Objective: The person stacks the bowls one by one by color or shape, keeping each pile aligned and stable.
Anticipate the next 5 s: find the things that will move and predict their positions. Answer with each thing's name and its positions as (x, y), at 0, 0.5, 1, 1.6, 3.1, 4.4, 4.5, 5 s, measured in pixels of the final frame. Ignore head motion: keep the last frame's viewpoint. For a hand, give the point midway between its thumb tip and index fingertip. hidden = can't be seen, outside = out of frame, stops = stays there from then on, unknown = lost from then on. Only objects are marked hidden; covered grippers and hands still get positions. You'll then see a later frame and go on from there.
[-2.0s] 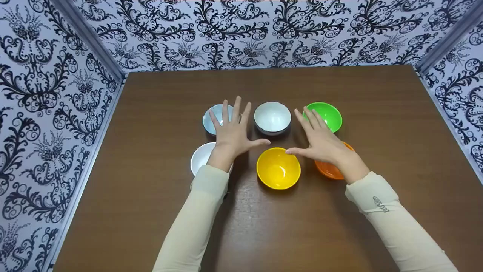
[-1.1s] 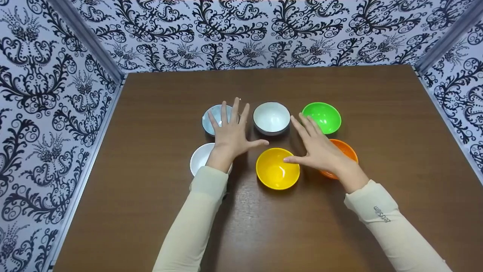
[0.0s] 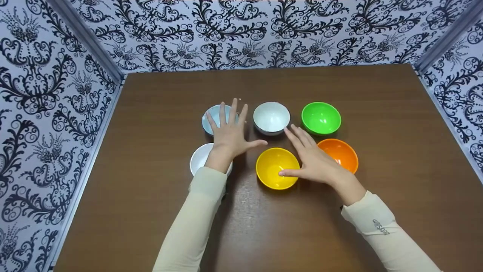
right hand: (284, 152) (283, 157) (281, 161) (279, 167) stops

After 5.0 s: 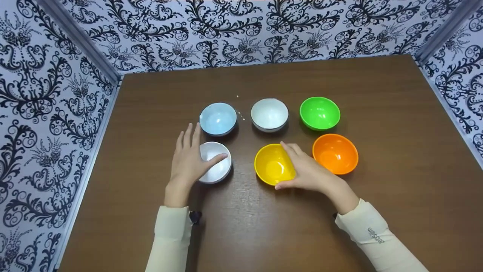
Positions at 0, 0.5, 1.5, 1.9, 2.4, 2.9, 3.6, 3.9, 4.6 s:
white bowl: (211, 162) (211, 162) (211, 162) (211, 162) (212, 161) (216, 156) (228, 150) (236, 148) (252, 149)
left hand: (213, 141) (203, 144) (196, 157) (194, 159) (195, 158) (199, 154) (211, 147) (219, 144) (234, 143)

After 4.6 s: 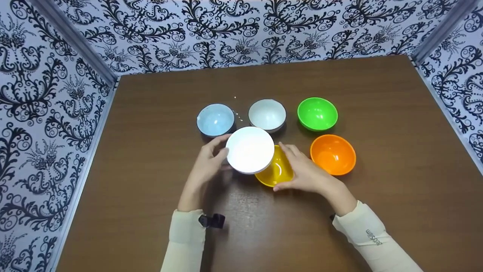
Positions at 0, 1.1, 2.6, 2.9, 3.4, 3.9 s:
white bowl: (250, 150) (260, 152) (270, 151) (271, 152) (272, 155) (273, 157)
left hand: (232, 144) (242, 144) (257, 154) (259, 157) (260, 159) unknown
right hand: (277, 167) (277, 157) (285, 156) (285, 156) (286, 160) (286, 162)

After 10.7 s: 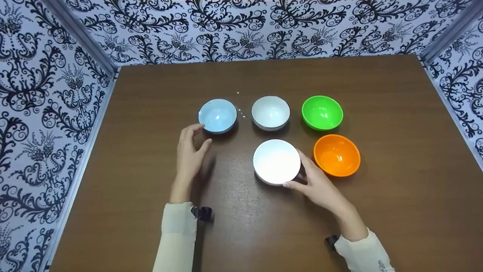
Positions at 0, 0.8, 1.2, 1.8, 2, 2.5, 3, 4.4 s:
left hand: (209, 134) (203, 125) (207, 124) (208, 125) (207, 125) (206, 124) (206, 125) (202, 128)

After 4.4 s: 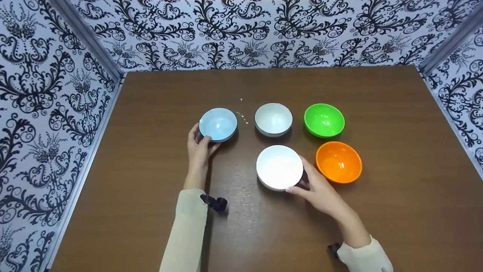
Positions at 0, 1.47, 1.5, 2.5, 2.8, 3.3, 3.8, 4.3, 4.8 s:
light blue bowl: (218, 125) (230, 124) (230, 124) (257, 131) (270, 139) (277, 146) (281, 151) (282, 158) (281, 161)
left hand: (206, 133) (216, 131) (217, 130) (242, 134) (252, 139) (259, 145) (267, 153) (270, 162) (269, 165)
right hand: (293, 172) (294, 172) (294, 172) (297, 160) (294, 153) (293, 154) (297, 159) (298, 165) (296, 168)

